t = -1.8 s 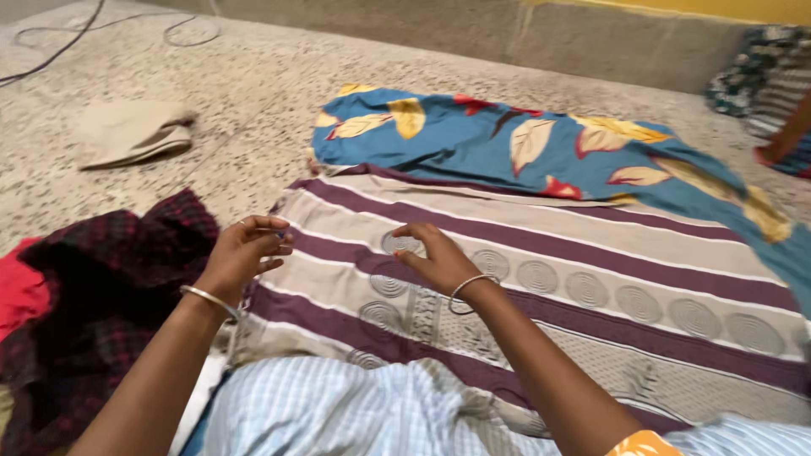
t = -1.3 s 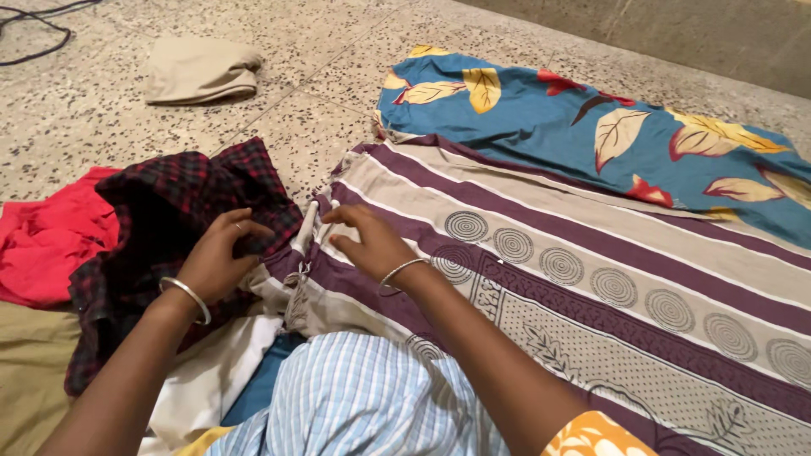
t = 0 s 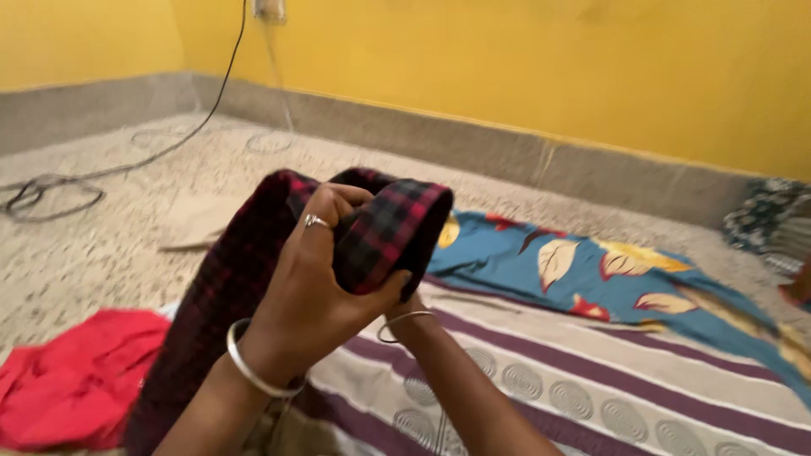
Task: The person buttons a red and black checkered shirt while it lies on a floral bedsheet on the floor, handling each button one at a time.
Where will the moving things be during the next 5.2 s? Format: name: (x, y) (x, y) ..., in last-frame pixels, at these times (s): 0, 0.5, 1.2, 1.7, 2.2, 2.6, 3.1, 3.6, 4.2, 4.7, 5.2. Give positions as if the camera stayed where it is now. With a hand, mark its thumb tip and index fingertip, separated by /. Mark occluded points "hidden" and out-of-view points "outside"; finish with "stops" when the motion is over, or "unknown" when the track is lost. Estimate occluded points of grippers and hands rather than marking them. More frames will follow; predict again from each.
red and black checkered shirt: (253, 285) (678, 165) outside (799, 252) (792, 266) outside outside (662, 367) (680, 354) (795, 397) (645, 362)
left hand: (410, 275)/(372, 206) (597, 109)/(587, 22) outside outside (714, 125)/(696, 25) (605, 125)/(554, 116) (659, 55)/(623, 68) (712, 130)/(669, 141) (705, 90)/(636, 109) (615, 216)/(575, 220) (573, 187)/(575, 155)
right hand: (364, 243)/(356, 219) (764, 100)/(751, 73) outside outside outside outside outside outside outside outside (796, 298)/(803, 289)

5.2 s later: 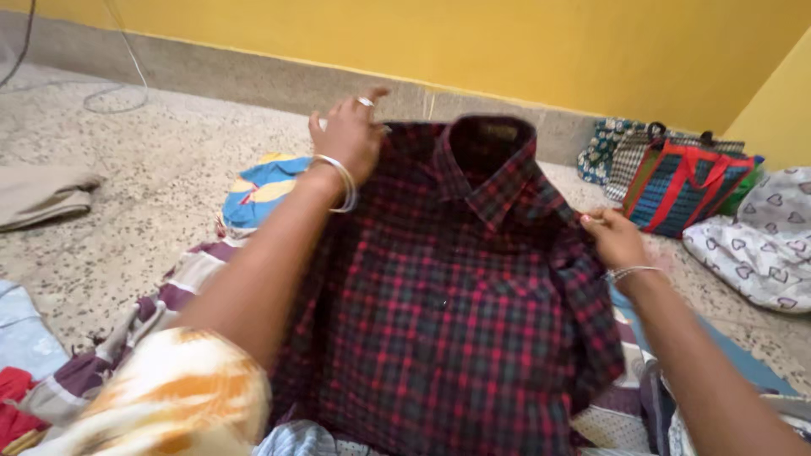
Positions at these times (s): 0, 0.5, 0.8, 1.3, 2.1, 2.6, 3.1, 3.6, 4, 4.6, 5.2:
red and black checkered shirt: (450, 298) (429, 356) (429, 361) (430, 365) (432, 363) (422, 319) (418, 323) (422, 370) (416, 399) (416, 397) (423, 387)
left hand: (382, 130)/(381, 95) (340, 372)/(337, 356) (354, 370)/(326, 346) (335, 377)/(309, 350) (311, 308)/(297, 323) (333, 328)/(316, 316) (333, 316)/(327, 317) (299, 370)/(279, 365) (335, 367)/(311, 318) (272, 400)/(271, 399) (307, 335)/(298, 328)
right hand: (581, 224)/(589, 215) (482, 384)/(483, 374) (507, 360)/(510, 361) (524, 398)/(560, 403) (560, 343)/(561, 347) (505, 354)/(518, 345) (486, 370)/(482, 358) outside (494, 380)/(518, 353) (536, 415)/(533, 422) (568, 332)/(574, 319)

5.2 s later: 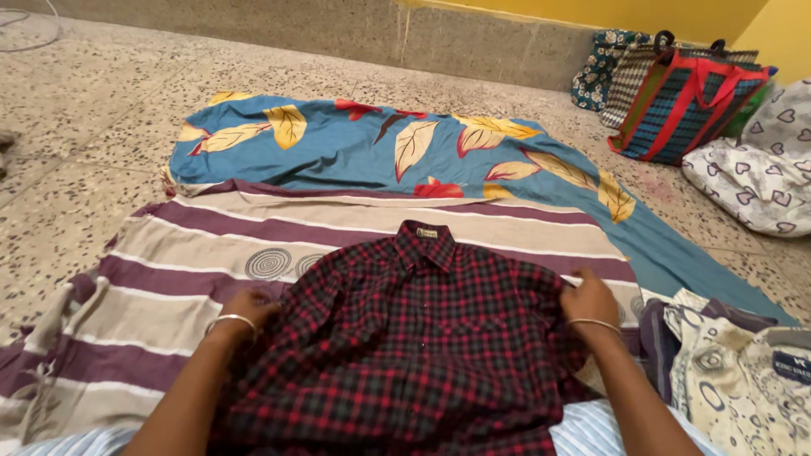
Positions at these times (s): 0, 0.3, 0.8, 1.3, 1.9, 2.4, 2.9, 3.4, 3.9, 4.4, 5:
red and black checkered shirt: (412, 355) (407, 339) (406, 308) (407, 329) (412, 348) (409, 344) (407, 335) (410, 333) stops
left hand: (281, 307)/(270, 300) (263, 250)/(264, 253) (314, 211)/(277, 170) (304, 337)/(283, 303) (265, 395)/(258, 385) (366, 360)/(337, 310) (379, 360)/(335, 299) (378, 357)/(337, 296) (380, 356)/(339, 297) (376, 354)/(339, 295) (409, 273)/(409, 260)
right hand: (569, 287)/(574, 272) (560, 291)/(570, 285) (554, 239)/(573, 215) (494, 326)/(515, 314) (530, 389)/(522, 384) (449, 374)/(458, 333) (395, 367)/(408, 323) (445, 326)/(463, 289) (459, 307)/(483, 279) (402, 294)/(406, 260) (415, 276)/(418, 256)

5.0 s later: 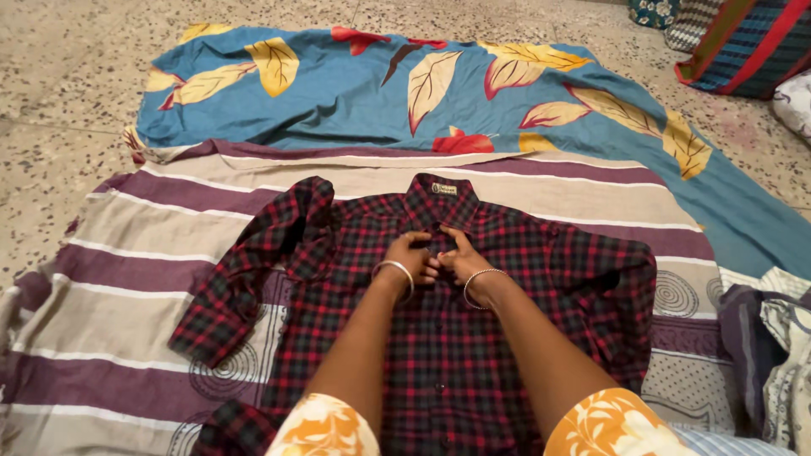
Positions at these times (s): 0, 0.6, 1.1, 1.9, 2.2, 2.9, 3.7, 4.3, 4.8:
left hand: (430, 254)/(430, 235) (431, 236)/(428, 234) (436, 250)/(433, 248) (434, 246)/(432, 243) (433, 245)/(434, 244) (433, 244)/(433, 243) (437, 290)/(436, 276) (432, 283)/(432, 279) (430, 280)/(428, 277)
right hand: (438, 259)/(442, 231) (441, 261)/(439, 235) (442, 249)/(447, 248) (444, 246)/(454, 256) (445, 246)/(453, 254) (446, 248)/(445, 249) (447, 257)/(442, 244) (450, 283)/(447, 274) (449, 286)/(446, 276)

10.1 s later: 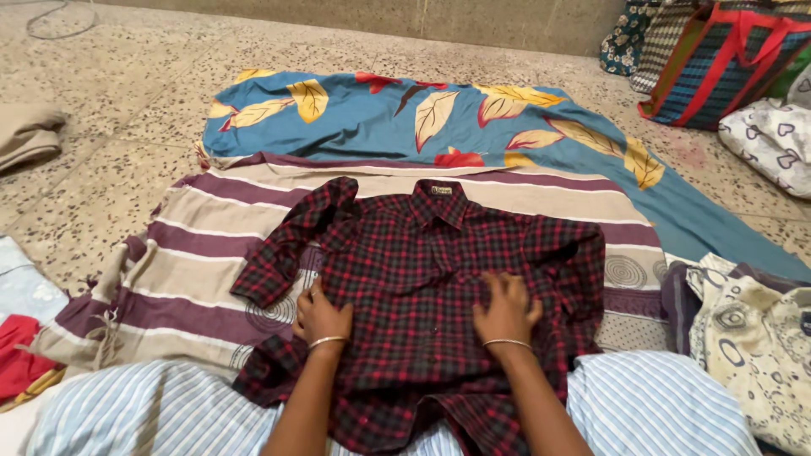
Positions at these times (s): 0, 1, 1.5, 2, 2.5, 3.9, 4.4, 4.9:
red and black checkered shirt: (431, 310) (425, 319) (428, 316) (423, 317) (423, 309) (439, 300) (435, 298) (437, 291)
left hand: (351, 304)/(315, 277) (330, 313)/(332, 292) (347, 300)/(342, 267) (346, 329)/(338, 294) (353, 310)/(340, 276) (371, 314)/(372, 308) (374, 240)/(362, 214) (346, 239)/(346, 235)
right hand: (475, 311)/(488, 276) (485, 355)/(487, 312) (488, 354)/(485, 308) (484, 354)/(483, 309) (490, 351)/(482, 305) (516, 274)/(519, 259) (521, 254)/(546, 222) (532, 249)/(533, 251)

